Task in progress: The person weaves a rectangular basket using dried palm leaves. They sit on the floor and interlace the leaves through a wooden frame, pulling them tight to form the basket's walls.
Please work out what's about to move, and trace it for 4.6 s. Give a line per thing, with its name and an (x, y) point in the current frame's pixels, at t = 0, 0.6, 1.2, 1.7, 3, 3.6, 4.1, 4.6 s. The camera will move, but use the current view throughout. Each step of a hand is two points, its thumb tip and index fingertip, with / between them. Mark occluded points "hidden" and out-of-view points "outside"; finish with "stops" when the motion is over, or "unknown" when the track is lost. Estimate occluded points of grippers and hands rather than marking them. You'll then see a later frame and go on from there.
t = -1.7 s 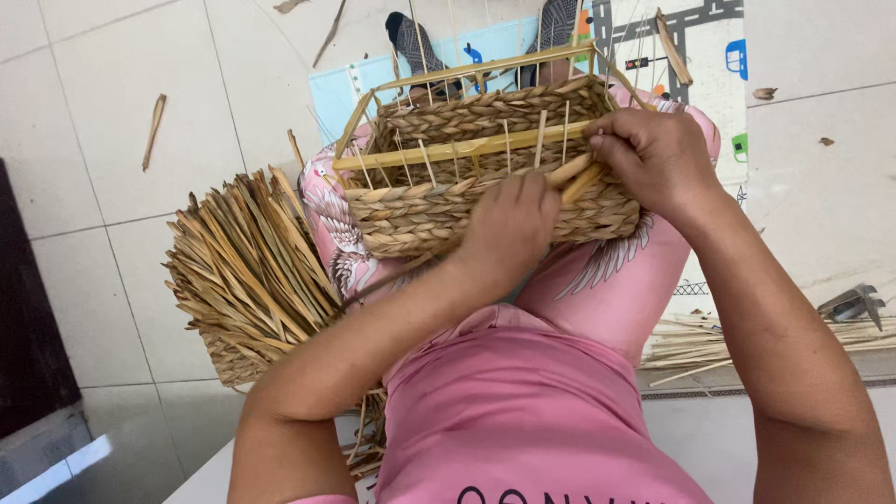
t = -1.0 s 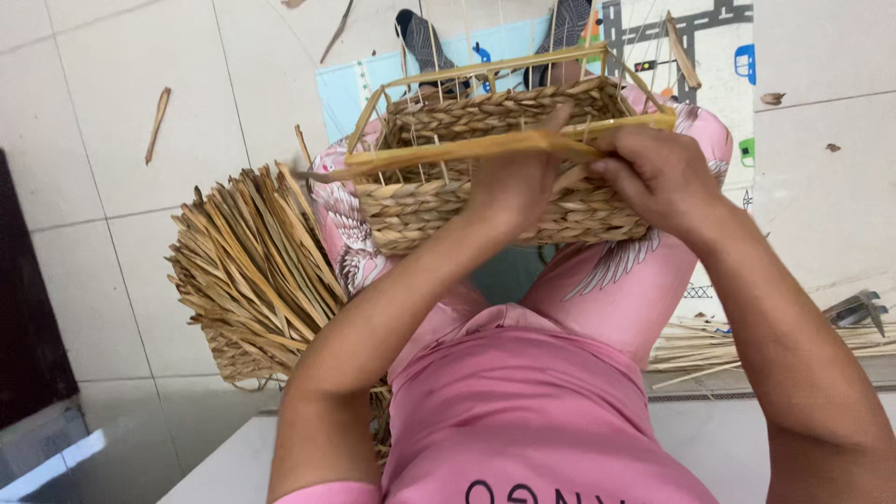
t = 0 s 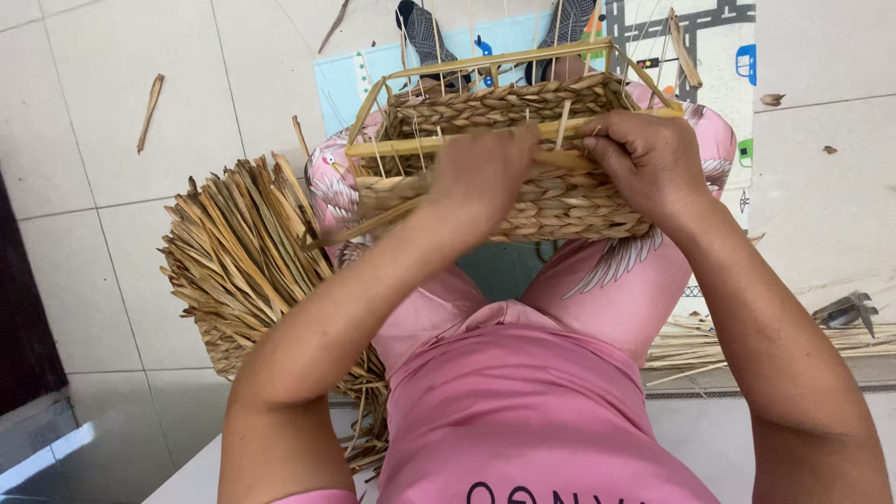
dried palm leaf with dark thin tip: (378, 221) (418, 105) (422, 139) (335, 126) (532, 237) (532, 180) (522, 199) (326, 221)
tan dried palm leaf: (560, 160) (399, 224) (562, 194) (541, 184) (432, 116) (411, 137) (382, 216) (520, 163)
left hand: (512, 169)/(517, 151) (550, 177)/(558, 145) (562, 189)/(553, 182) (509, 171)/(515, 156) (496, 321)/(495, 302) (543, 183)/(542, 165) (503, 192)/(501, 166) (493, 162)/(477, 154)
right hand: (587, 142)/(588, 130) (574, 151)/(580, 142) (571, 160)/(569, 147) (569, 141)/(566, 131) (542, 153)/(551, 146) (553, 157)/(556, 147) (546, 144)/(547, 139) (543, 146)/(551, 136)

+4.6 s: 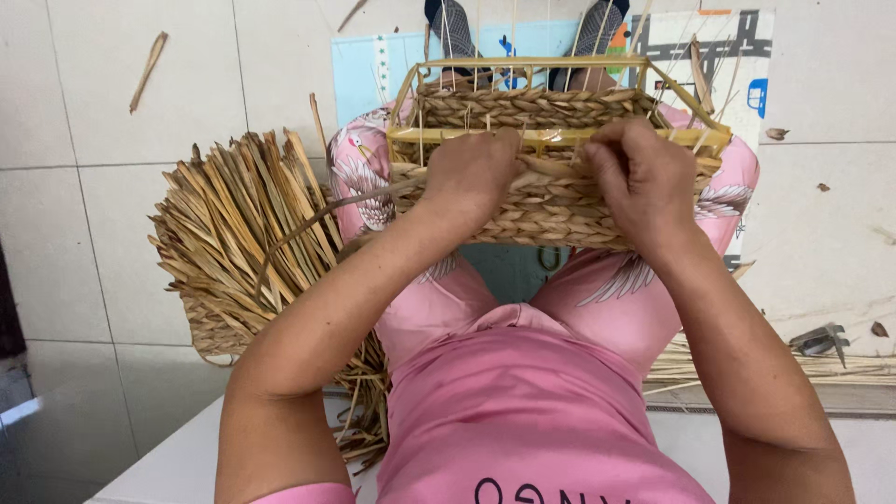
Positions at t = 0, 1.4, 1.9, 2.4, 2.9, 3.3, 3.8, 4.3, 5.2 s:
dried palm leaf with dark thin tip: (343, 204) (528, 250) (610, 239) (522, 77) (390, 77) (370, 104) (493, 167) (492, 363) (455, 112)
tan dried palm leaf: (546, 167) (466, 214) (464, 216) (465, 214) (456, 218) (442, 233) (534, 224) (537, 201) (523, 202)
left hand: (519, 163)/(504, 153) (538, 164)/(552, 164) (532, 153)/(539, 147) (486, 113)/(493, 109) (558, 133)/(527, 160) (559, 110)/(535, 154) (512, 267)/(510, 251) (528, 235)/(521, 206) (486, 235)/(514, 222)
right hand: (577, 152)/(586, 142) (548, 183)/(558, 171) (559, 177)/(569, 167) (564, 178)/(577, 158) (555, 195)/(552, 183) (521, 184)/(519, 167) (567, 207)/(570, 187) (508, 387)/(454, 327) (544, 170)/(557, 155)

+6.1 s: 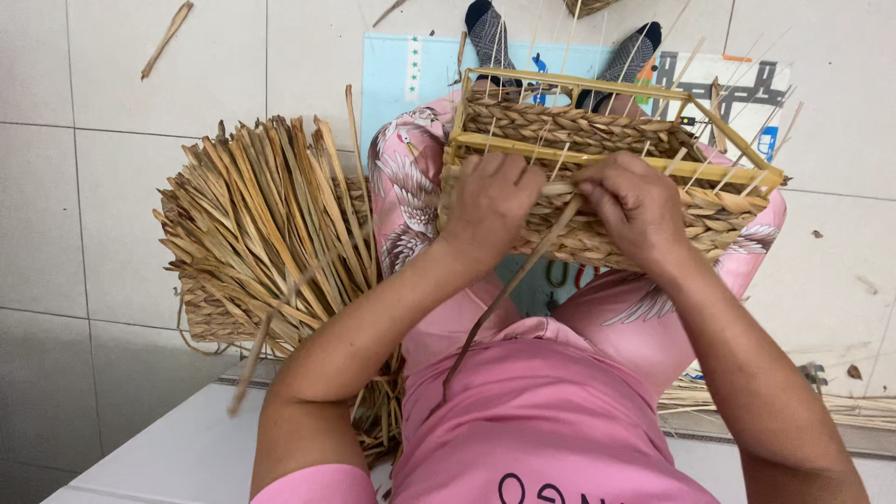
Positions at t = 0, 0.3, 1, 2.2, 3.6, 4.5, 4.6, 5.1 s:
dried palm leaf with dark thin tip: (511, 284) (419, 204) (490, 100) (400, 180) (472, 252) (464, 105) (477, 102) (463, 116)
tan dried palm leaf: (301, 287) (571, 200) (404, 204) (425, 113) (379, 198) (371, 200) (376, 217) (521, 179)
left hand: (531, 184)/(533, 183) (546, 208)/(539, 199) (532, 186)/(542, 159) (508, 188)/(509, 178) (500, 181)/(507, 167) (496, 185)/(497, 168) (506, 169)/(507, 153) (521, 174)/(516, 164)
right hand: (585, 187)/(578, 177) (591, 168)/(583, 156) (559, 176)/(566, 171) (530, 173)/(539, 168) (540, 167)/(543, 161) (522, 167)/(526, 160) (526, 174)/(530, 165) (535, 180)/(536, 165)

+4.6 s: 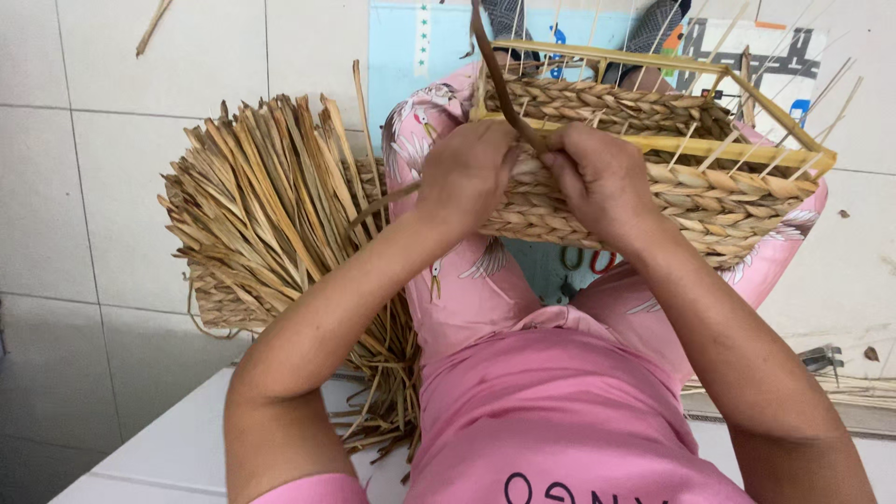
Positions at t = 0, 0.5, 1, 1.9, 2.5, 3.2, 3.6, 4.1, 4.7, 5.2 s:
rectangular woven basket with wooden frame: (641, 157) (638, 152) (621, 147) (614, 144) (608, 147) (605, 147) (610, 146) (611, 147) (616, 147) (606, 163)
dried palm leaf with dark thin tip: (494, 77) (477, 92) (449, 113) (454, 127) (451, 128) (450, 127) (454, 126) (454, 126) (457, 124) (422, 132)
tan dried palm leaf: (385, 200) (539, 161) (511, 183) (462, 210) (456, 209) (456, 211) (458, 209) (458, 208) (461, 208) (424, 245)
long yellowish dried palm leaf: hidden hidden hidden hidden hidden hidden hidden (285, 161) (271, 131) (534, 158)
left hand: (524, 150)/(526, 133) (540, 156)/(534, 145) (492, 153)/(488, 145) (283, 204)/(284, 210) (273, 201)/(260, 194) (319, 203)/(326, 201) (326, 214)/(322, 216) (316, 212)/(313, 209) (311, 201)/(315, 197) (411, 229)/(420, 209)
right hand: (545, 155)/(550, 147) (554, 162)/(556, 147) (540, 138)/(544, 137) (584, 130)/(589, 125) (567, 141)/(568, 141) (546, 153)/(549, 156) (547, 157)/(548, 159) (544, 159)/(546, 158) (548, 157)/(547, 152) (666, 102)/(671, 72)

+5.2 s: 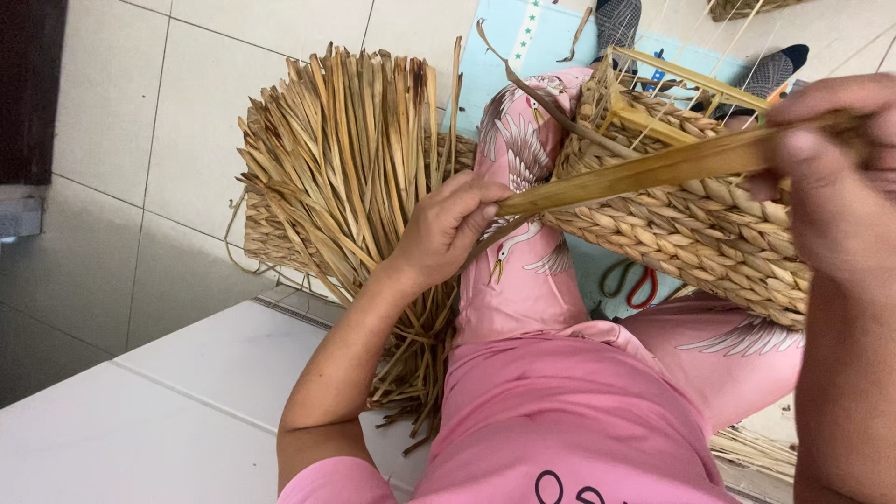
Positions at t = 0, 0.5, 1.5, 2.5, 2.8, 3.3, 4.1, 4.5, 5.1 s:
rectangular woven basket with wooden frame: (714, 189) (714, 189) (761, 189) (769, 190) (772, 197) (770, 204) (768, 204) (770, 203) (761, 199)
dried palm leaf with dark thin tip: (567, 123) (567, 123) (577, 112) (548, 99) (548, 118) (509, 88) (510, 116) (525, 104) (491, 117)
tan dried palm leaf: (504, 231) (504, 231) (634, 192) (633, 197) (633, 198) (641, 167) (508, 191) (506, 203) (515, 145)
long yellowish dried palm leaf: (644, 171) (572, 176) (445, 186) (459, 172) (464, 176) (407, 169) (401, 181) (404, 183) (391, 195)
left hand: (497, 212)/(510, 195) (393, 129)/(381, 95) (644, 199)/(644, 176) (641, 172)/(643, 162) (629, 204)/(629, 178) (607, 136)/(606, 129) (632, 169)/(622, 154) (628, 181)/(626, 160) (615, 163)/(611, 162)

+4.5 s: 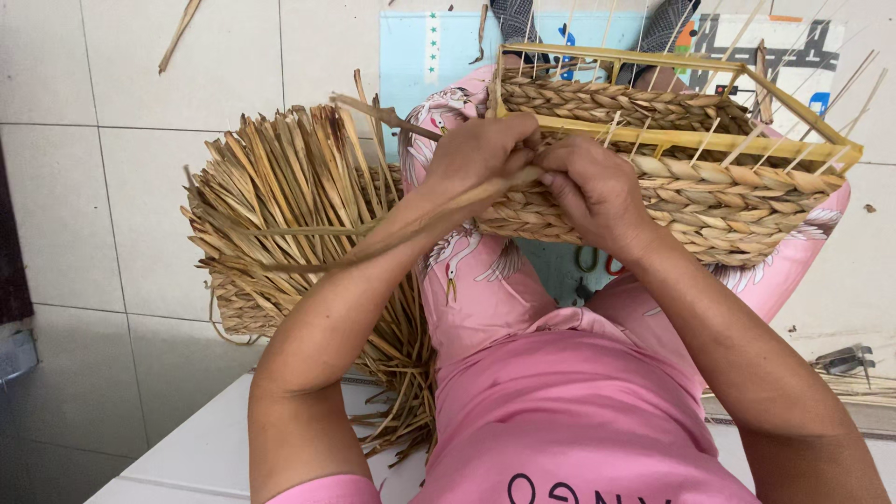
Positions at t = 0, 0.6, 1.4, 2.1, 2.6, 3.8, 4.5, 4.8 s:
dried palm leaf with dark thin tip: (409, 126) (388, 144) (385, 115) (391, 125) hidden (452, 214) stops
tan dried palm leaf: (427, 221) (415, 165) (342, 183) (139, 177) (330, 182) (350, 210) (367, 229) (367, 229)
long yellowish dried palm leaf: (322, 231) (318, 244) (313, 243) (337, 164) (367, 106) (581, 96) (725, 117) (694, 176)
left hand: (537, 167)/(528, 148) (521, 152)/(520, 151) (492, 144)/(492, 125) (483, 159)/(486, 141) (479, 149)/(477, 137) (491, 140)/(487, 120) (475, 144)/(481, 121) (458, 137)/(456, 135)
right hand: (546, 172)/(546, 161) (543, 159)/(550, 147) (536, 155)/(532, 144) (539, 135)/(537, 131) (502, 155)/(510, 140) (516, 159)/(516, 141) (578, 151)/(578, 145) (616, 142)/(621, 146)

